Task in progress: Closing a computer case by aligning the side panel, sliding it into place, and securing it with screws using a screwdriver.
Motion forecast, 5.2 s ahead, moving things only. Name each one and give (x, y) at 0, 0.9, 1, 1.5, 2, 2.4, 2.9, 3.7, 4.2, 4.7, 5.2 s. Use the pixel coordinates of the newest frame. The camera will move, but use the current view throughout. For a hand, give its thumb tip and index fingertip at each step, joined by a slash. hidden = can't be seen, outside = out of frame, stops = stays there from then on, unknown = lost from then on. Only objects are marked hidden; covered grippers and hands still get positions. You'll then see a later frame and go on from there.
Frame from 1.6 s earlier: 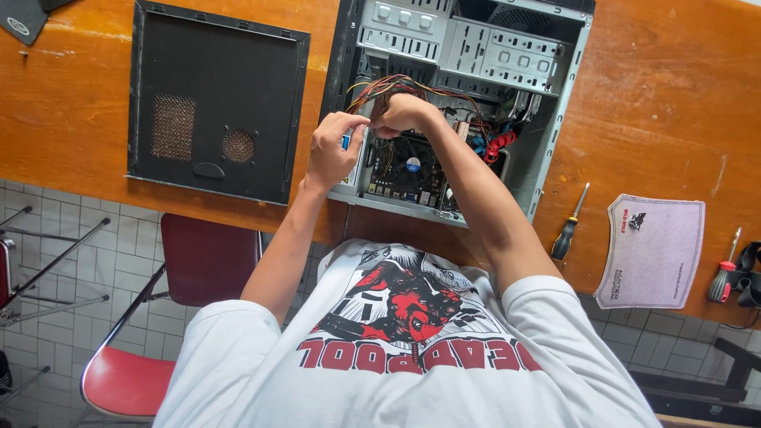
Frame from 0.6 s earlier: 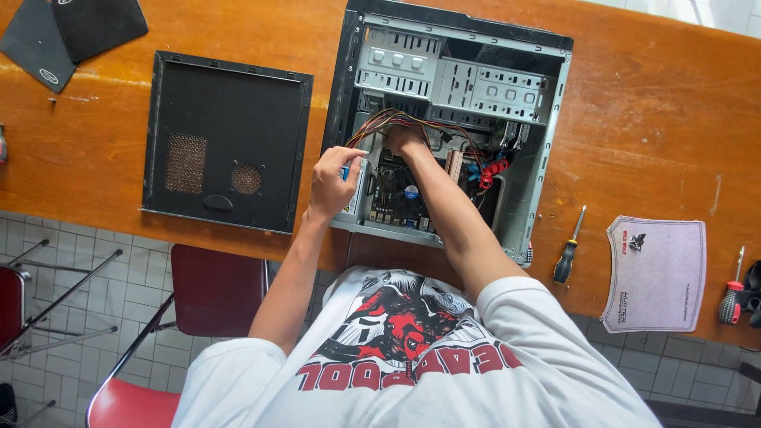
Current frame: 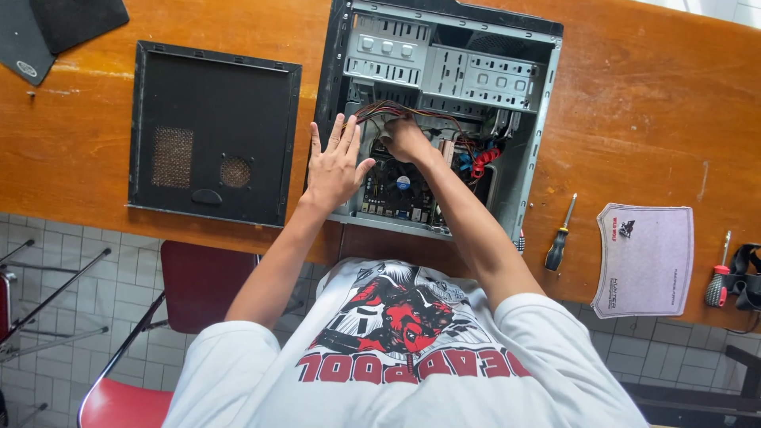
black vented side panel: (213, 134) (213, 134) (213, 134) (209, 137) (198, 144) (120, 109) (345, 143) (443, 157) (435, 150) (425, 142) (425, 140)
bundle of multicolored power cables: (388, 109) (375, 119) (373, 117) (377, 113) (383, 113) (383, 113) hidden hidden hidden hidden hidden
left hand: (374, 156)/(360, 129) (234, 157)/(227, 144) (219, 188)/(195, 186) (220, 217)/(214, 220) (189, 206)/(194, 217) (132, 204)/(137, 187) (258, 224)/(261, 183) (308, 105)/(313, 118) (329, 122)/(327, 117) (324, 125)/(318, 112) (324, 123)/(319, 108)
right hand: (379, 138)/(385, 135) (374, 151)/(380, 114) (376, 146)/(377, 112) (384, 140)/(389, 101) (436, 145)/(432, 134) (466, 151)/(447, 152) (552, 90)/(455, 67) (557, 186)/(552, 185) (532, 161)/(536, 164) (516, 149)/(531, 151) (523, 150)/(540, 146)

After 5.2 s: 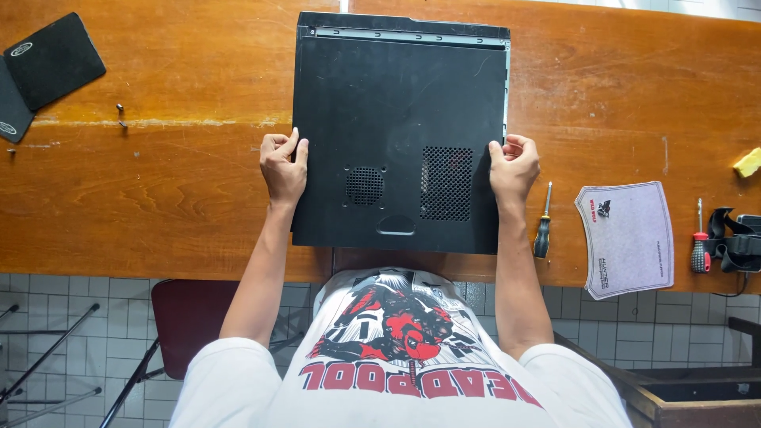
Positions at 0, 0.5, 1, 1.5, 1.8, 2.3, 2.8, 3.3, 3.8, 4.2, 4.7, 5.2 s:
black vented side panel: (400, 144) (404, 147) (403, 145) (404, 142) (404, 143) (403, 138) (402, 137) (403, 135) (403, 134) (404, 115) (412, 84) (403, 82)
black computer case: (400, 131) (400, 131) (400, 131) (400, 131) (400, 131) (400, 131) (400, 131) (400, 131) (402, 127) (403, 114) (412, 90) (401, 88)
left hand: (303, 141)/(296, 127) (307, 145)/(298, 128) (304, 140)/(283, 122) (309, 135)/(296, 118) (307, 136)/(295, 120) (305, 130)/(293, 119) (323, 110)/(312, 78) (322, 110)/(301, 102) (320, 236)/(308, 199) (322, 219)/(305, 186) (340, 183)/(318, 152) (331, 171)/(316, 151)
right hand: (494, 144)/(508, 138) (506, 144)/(519, 145) (506, 141)/(517, 137) (503, 138)/(506, 132) (504, 138)/(504, 132) (502, 135)/(505, 127) (504, 138)/(515, 111) (504, 125)/(501, 133) (481, 242)/(504, 201) (484, 222)/(513, 188) (498, 175)/(521, 154) (522, 205)/(526, 197)

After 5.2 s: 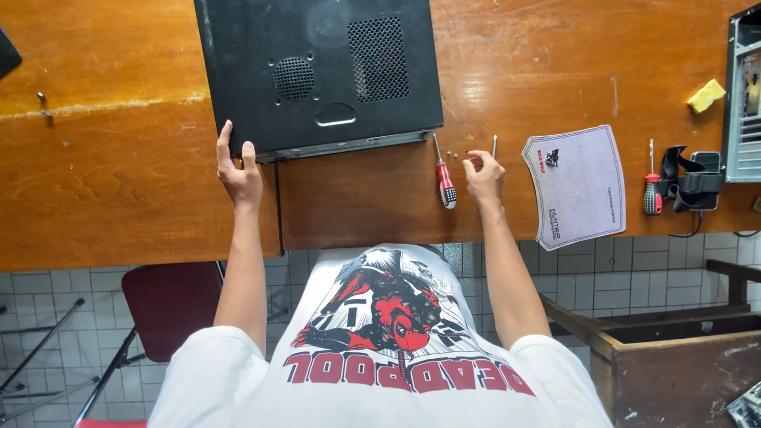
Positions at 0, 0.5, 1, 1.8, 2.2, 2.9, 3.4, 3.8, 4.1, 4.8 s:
red and white patterned screwdriver: (444, 177) (444, 177) (444, 177) (444, 177) (442, 180) (435, 208) (431, 198) (428, 193) (425, 191) (420, 193)
small case screw: (455, 156) (445, 154) (427, 165) (392, 187) (399, 180) (412, 168) (424, 144) (419, 138) stops
left hand: (246, 141)/(226, 122) (240, 144)/(220, 126) (230, 151)/(213, 128) (390, 189)/(393, 181) (392, 176)/(393, 171) (412, 166)/(415, 163) (424, 147)/(428, 148) (405, 126)/(421, 142) stops
right hand: (464, 162)/(468, 153) (447, 155)/(449, 153) (448, 149)/(451, 149) (395, 186)/(397, 186) (436, 195)/(452, 184) (439, 227)/(448, 210) (430, 218)/(441, 207) (424, 211)/(437, 202) (421, 209)/(435, 199) (436, 201)/(415, 197)

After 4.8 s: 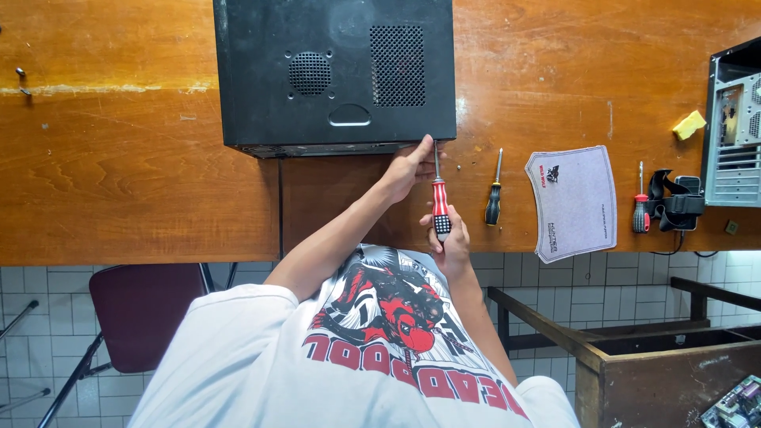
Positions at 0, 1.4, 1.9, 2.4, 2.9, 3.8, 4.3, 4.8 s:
red and white patterned screwdriver: (440, 199) (439, 197) (435, 197) (438, 197) (440, 197) (406, 212) (362, 212) (340, 197)
small case screw: (459, 168) (459, 168) (459, 168) (459, 168) (459, 168) (459, 168) (410, 174) (349, 181)
left hand: (430, 135)/(443, 148) (443, 151)/(444, 152) (443, 155)/(448, 154) (445, 157)/(441, 158) (443, 155)/(441, 150) (410, 180)/(413, 162) (359, 181)/(363, 167) (347, 192)/(350, 177)
right hand: (451, 208)/(430, 203) (453, 211)/(428, 209) (445, 214)/(429, 212) (451, 217)/(432, 217) (438, 216)/(446, 214) (452, 178)/(459, 171) (436, 167)/(439, 166) (351, 182)/(352, 178)

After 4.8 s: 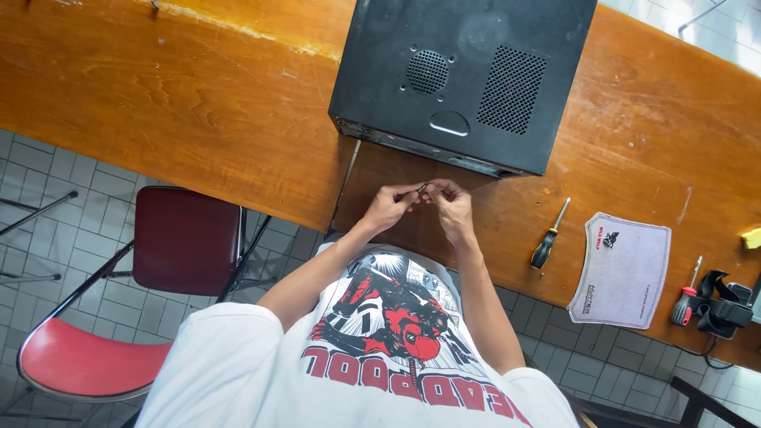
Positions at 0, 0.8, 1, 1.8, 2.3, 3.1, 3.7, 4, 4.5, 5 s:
red and white patterned screwdriver: (411, 196) (358, 167) (351, 166) (326, 185) (326, 182) (345, 182) (350, 183) stops
small case screw: (426, 184) (369, 155) (362, 153) (344, 132) (346, 129) (355, 127) (353, 127) (351, 124) (356, 128) (357, 127)
left hand: (418, 193)/(425, 180) (364, 166)/(371, 157) (357, 166)/(365, 157) (346, 144)/(353, 145) (348, 140)/(354, 141) (358, 140)/(362, 142) (357, 138)/(357, 139) (346, 114)/(356, 138) (351, 114)/(356, 133) (347, 111)/(363, 133)
right hand: (427, 185)/(427, 182) (378, 157)/(378, 154) (370, 154)/(370, 152) (350, 132)/(353, 133) (353, 129)/(355, 131) (364, 167)/(359, 173) (348, 193)/(343, 191) (355, 194)/(342, 191) (352, 193)/(357, 186) (363, 180)/(345, 182)

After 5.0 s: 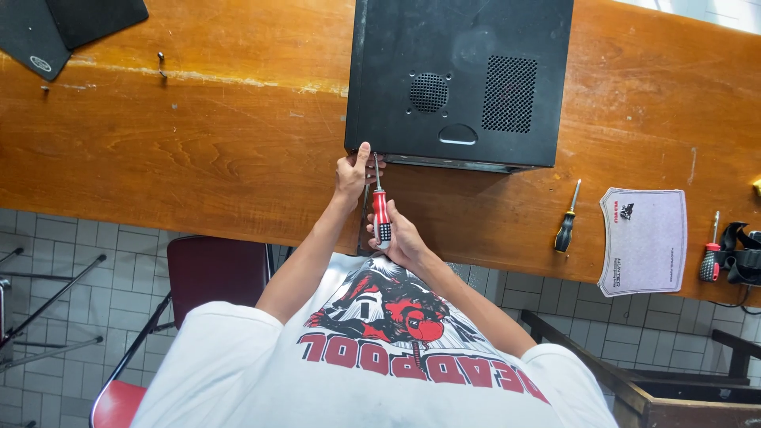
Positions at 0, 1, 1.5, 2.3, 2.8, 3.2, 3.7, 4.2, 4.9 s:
red and white patterned screwdriver: (379, 206) (372, 205) (371, 206) (383, 210) (484, 227) (508, 221) (512, 233) stops
left hand: (365, 141)/(380, 158) (380, 159)/(378, 164) (377, 164)/(380, 159) (376, 152)/(377, 154) (375, 155)/(376, 156) (360, 154)/(368, 160) (339, 123)/(344, 111) (339, 112)/(343, 114) (336, 73)/(334, 69)
right hand: (389, 201)/(372, 206) (359, 223)/(363, 216) (368, 219)/(368, 204) (382, 220)/(379, 204) (487, 243)/(490, 229) (504, 231)/(521, 214) (558, 144)/(551, 133) (545, 131)/(536, 122) (551, 119)/(534, 124)

